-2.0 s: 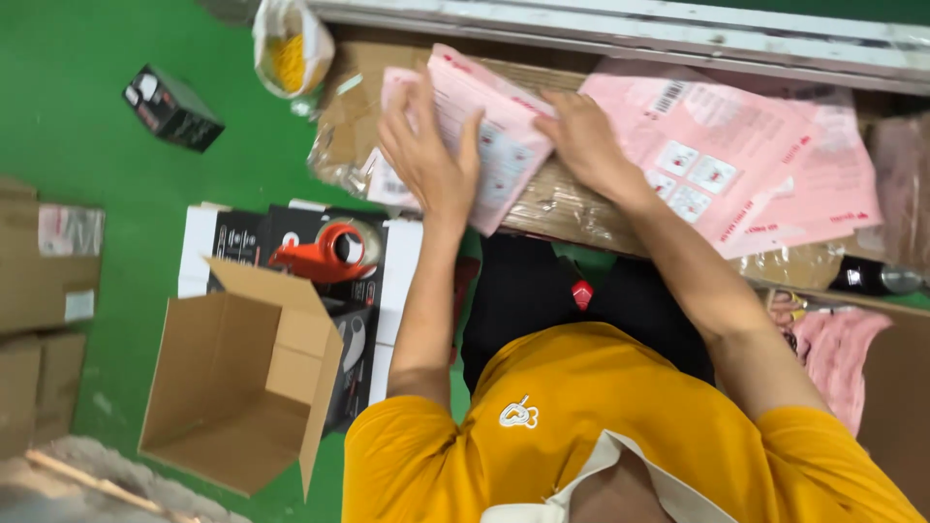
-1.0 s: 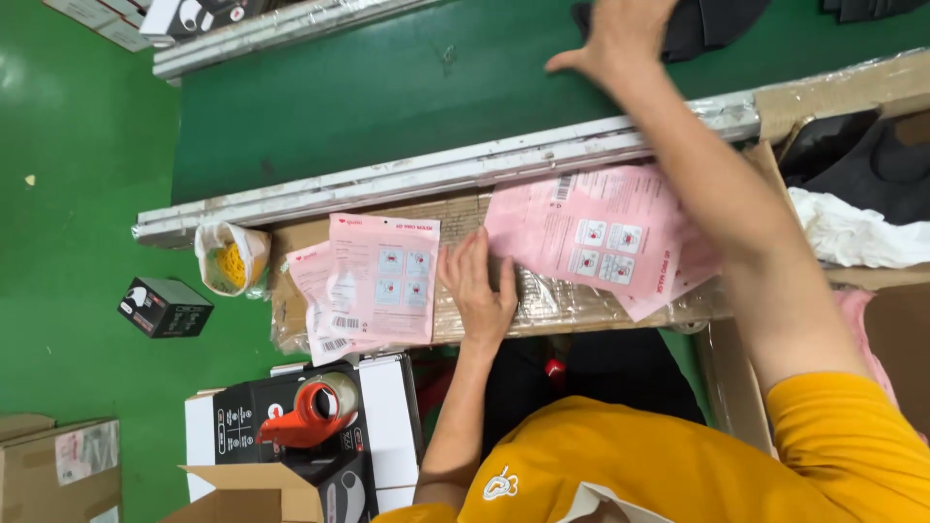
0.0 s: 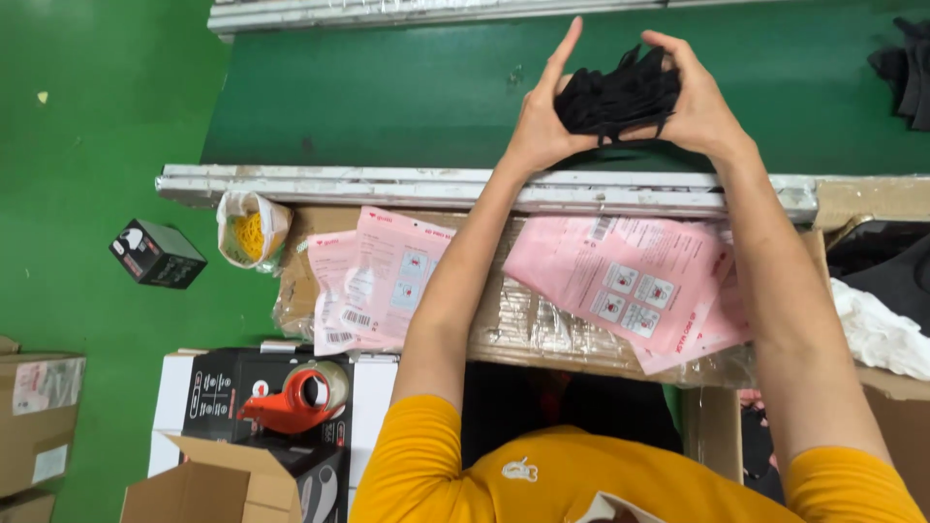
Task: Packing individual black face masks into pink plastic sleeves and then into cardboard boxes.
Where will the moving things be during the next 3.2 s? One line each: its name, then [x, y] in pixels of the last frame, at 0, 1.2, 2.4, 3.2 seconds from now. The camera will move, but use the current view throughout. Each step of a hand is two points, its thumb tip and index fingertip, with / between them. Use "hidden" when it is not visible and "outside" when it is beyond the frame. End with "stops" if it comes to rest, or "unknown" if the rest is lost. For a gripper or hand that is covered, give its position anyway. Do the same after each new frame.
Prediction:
stack of black face masks: [618, 99] [665, 79] [665, 221] [663, 288]
left hand: [610, 136]/[571, 19] [497, 107]/[587, 85] [643, 248]/[636, 185] [645, 292]/[635, 242]
right hand: [618, 141]/[646, 35] [673, 81]/[673, 56] [728, 207]/[736, 202] [850, 351]/[871, 325]

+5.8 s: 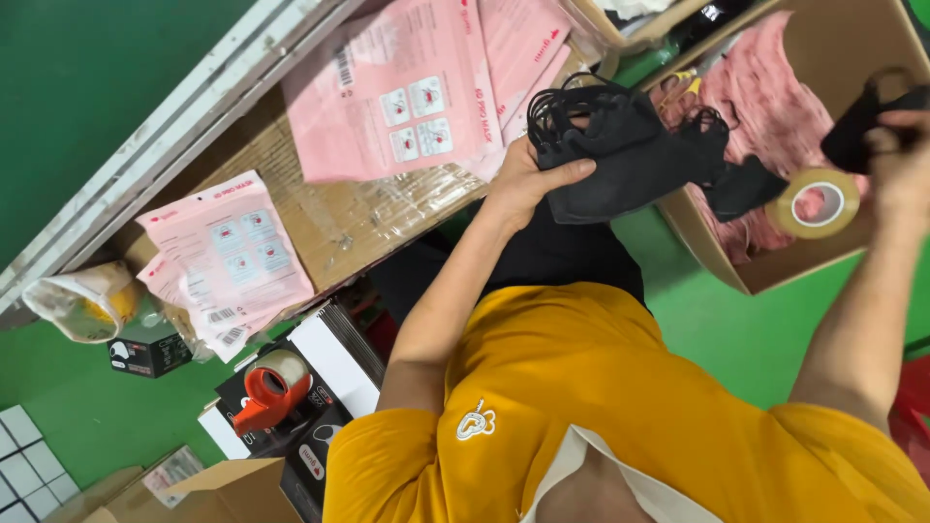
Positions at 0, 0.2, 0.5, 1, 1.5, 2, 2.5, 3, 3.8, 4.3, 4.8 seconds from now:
stack of black face masks: [618, 150] [625, 136] [616, 138] [541, 114] [453, 98] [360, 200] [402, 232] outside outside [452, 91] hidden
single black face mask: [872, 128] [831, 193] hidden hidden hidden hidden hidden hidden hidden hidden hidden
single black face mask: hidden hidden hidden outside [475, 51] hidden hidden hidden hidden hidden hidden
pink plastic mask sleeve: [404, 90] [404, 90] [404, 90] [404, 90] [404, 90] [404, 90] [404, 90] [435, 76] [398, 78] [378, 126] [457, 138]
left hand: [590, 166]/[589, 122] [596, 156]/[595, 108] [577, 148]/[585, 102] [534, 147]/[508, 97] [456, 125]/[445, 92] [381, 225]/[341, 201] [396, 250]/[384, 218] [510, 52]/[483, 36] [405, 68]/[386, 52] [441, 98]/[361, 49] [450, 181]/[358, 87]
right hand: [861, 140]/[885, 126] [818, 185]/[871, 144] [652, 124]/[673, 102] outside [477, 144]/[455, 132] [400, 218]/[340, 122] [403, 217]/[339, 153] [596, 18]/outside [535, 44]/outside [448, 97]/[448, 47] [513, 112]/[477, 96]

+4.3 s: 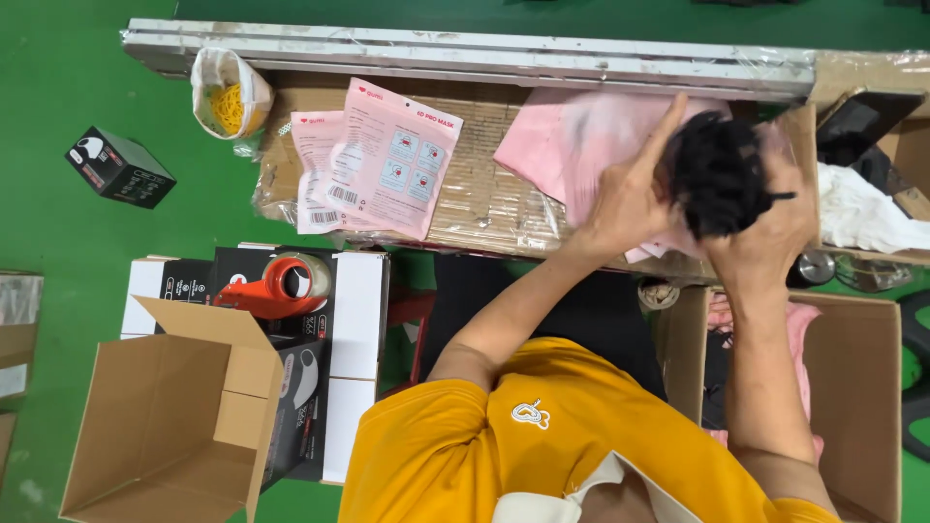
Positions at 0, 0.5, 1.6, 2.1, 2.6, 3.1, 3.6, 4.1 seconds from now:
pink plastic mask sleeve: [625, 160] [668, 207] [540, 187] [440, 154] [442, 170] stops
left hand: [683, 176]/[679, 108] [666, 227]/[676, 125] [522, 171]/[525, 157] [390, 88]/[331, 69] [530, 68]/[495, 17] outside [614, 2]/outside outside
right hand: [707, 176]/[750, 147] [698, 223]/[678, 195] [541, 173]/[547, 164] [442, 183]/[436, 135] outside outside outside outside

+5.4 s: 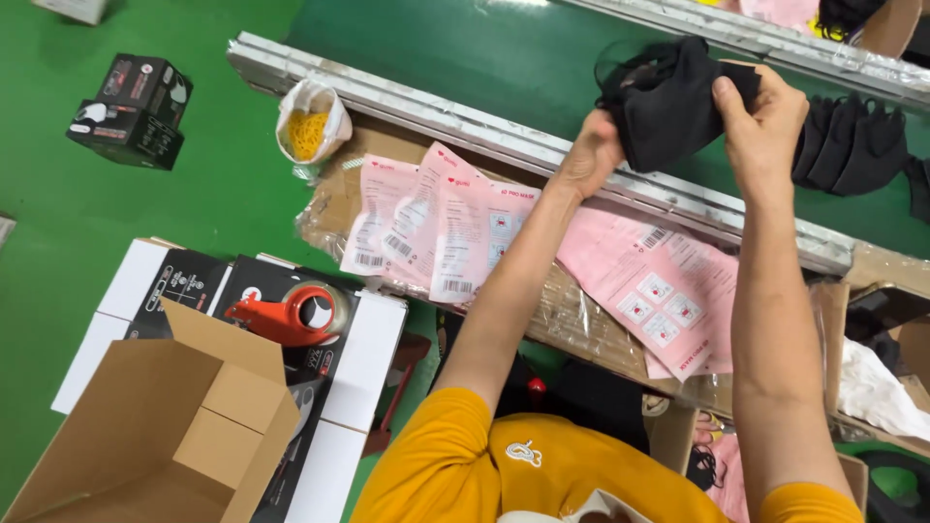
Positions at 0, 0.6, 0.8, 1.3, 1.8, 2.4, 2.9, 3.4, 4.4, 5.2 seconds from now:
stack of black face masks: [671, 105] [714, 154] [749, 244] [851, 336] [889, 393] [864, 362] [749, 377] hidden hidden hidden
pink plastic mask sleeve: [668, 293] [668, 293] [668, 293] [668, 293] [675, 300] [693, 294] [701, 364] [680, 349] [576, 283] [475, 243]
left hand: [588, 109]/[643, 84] [687, 160]/[710, 108] [711, 237]/[747, 200] [689, 339]/[695, 330] [740, 337]/[738, 328] [736, 321]/[771, 273] [728, 350]/[743, 302] [698, 344]/[701, 322] [588, 254]/[594, 250] [632, 35]/[564, 32]
right hand: [719, 81]/[717, 77] [684, 132]/[726, 74] [721, 197]/[743, 149] [820, 323]/[851, 299] [825, 389]/[893, 369] [792, 348]/[843, 331] [750, 405]/[746, 364] [727, 373]/[718, 355] [612, 290]/[633, 250] [694, 124]/[772, 85]

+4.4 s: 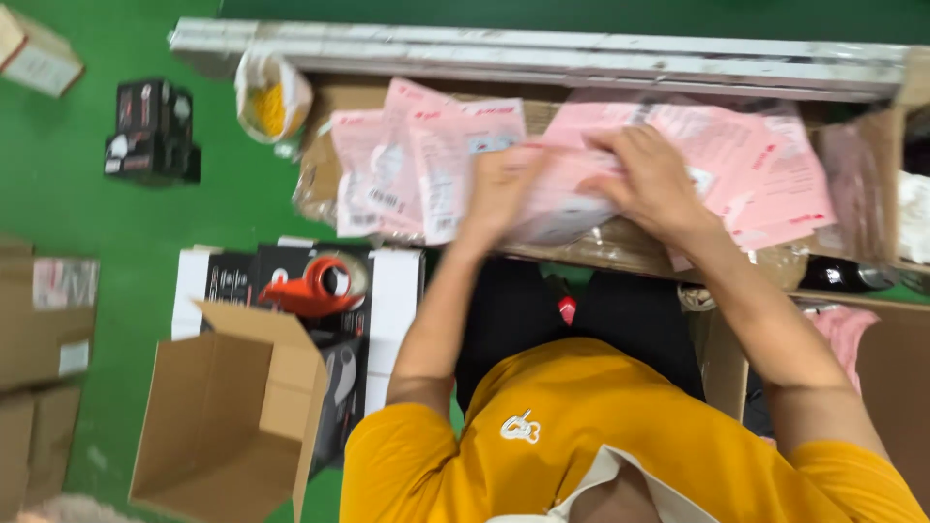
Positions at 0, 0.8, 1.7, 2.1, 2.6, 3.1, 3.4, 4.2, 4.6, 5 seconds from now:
pink plastic mask sleeve: [559, 192] [456, 184] stops
stack of black face masks: hidden outside [844, 49] [839, 148] [752, 174] [759, 227] [766, 245] [842, 195] [816, 199] [810, 239]
pink plastic mask sleeve: [705, 160] [705, 160] [705, 160] [705, 160] [705, 160] [705, 160] [705, 160] [686, 176] [758, 229] [752, 244]
left hand: [547, 156]/[556, 151] outside [551, 107]/[577, 100] [597, 139]/[649, 127] [726, 215]/[711, 167] [726, 230]/[773, 197] [728, 264]/[779, 242] [748, 200]/[756, 190] [812, 200]/[827, 118] [778, 252]/[799, 174]
right hand: [582, 187]/[593, 138] outside [901, 81]/[925, 51] [850, 143]/[875, 107] [782, 195]/[848, 149] [744, 218]/[764, 164] [763, 227]/[792, 179] [815, 218]/[824, 190] [834, 226]/[855, 188] [819, 278]/[812, 235]

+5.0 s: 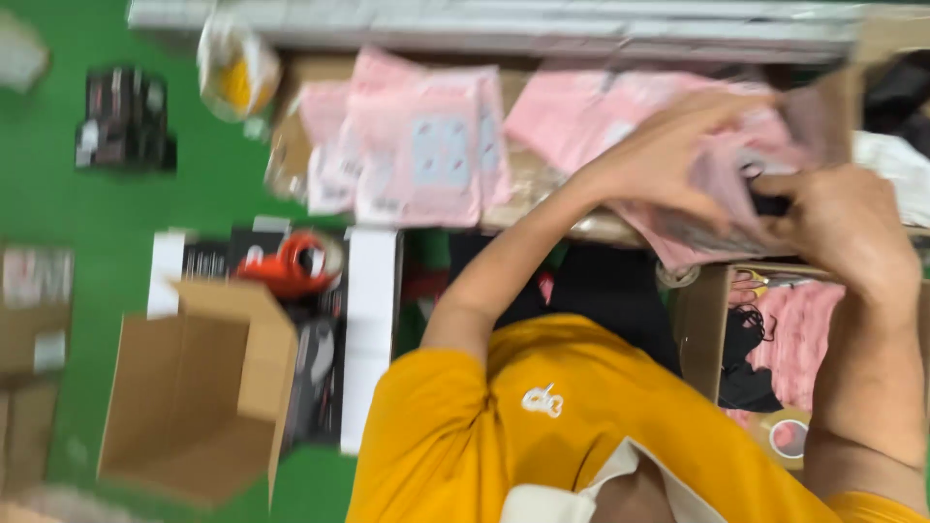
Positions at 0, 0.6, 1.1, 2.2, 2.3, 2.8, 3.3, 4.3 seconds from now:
pink plastic mask sleeve: [491, 138] [491, 138] [491, 138] [495, 88] [514, 67] [545, 82] [493, 101] hidden
pink plastic mask sleeve: [417, 153] [417, 153] [417, 153] [494, 118] [510, 103] [545, 116] [494, 133] hidden
pink plastic mask sleeve: [712, 196] [655, 185] [556, 176] [502, 159] [514, 153] [551, 155] [514, 160] [268, 349]
left hand: [735, 197]/[758, 119] [671, 172]/[673, 155] [536, 108]/[552, 109] [479, 167]/[406, 115] [479, 168]/[413, 106] [510, 210]/[437, 98] [509, 211]/[390, 141] [252, 364]/[209, 349]
right hand: [772, 231]/[767, 189] [696, 184]/[716, 147] [636, 138]/[643, 149] [498, 169]/[501, 138] [521, 158]/[541, 126] [556, 166]/[590, 96] [523, 170]/[540, 125] [441, 186]/[462, 124]

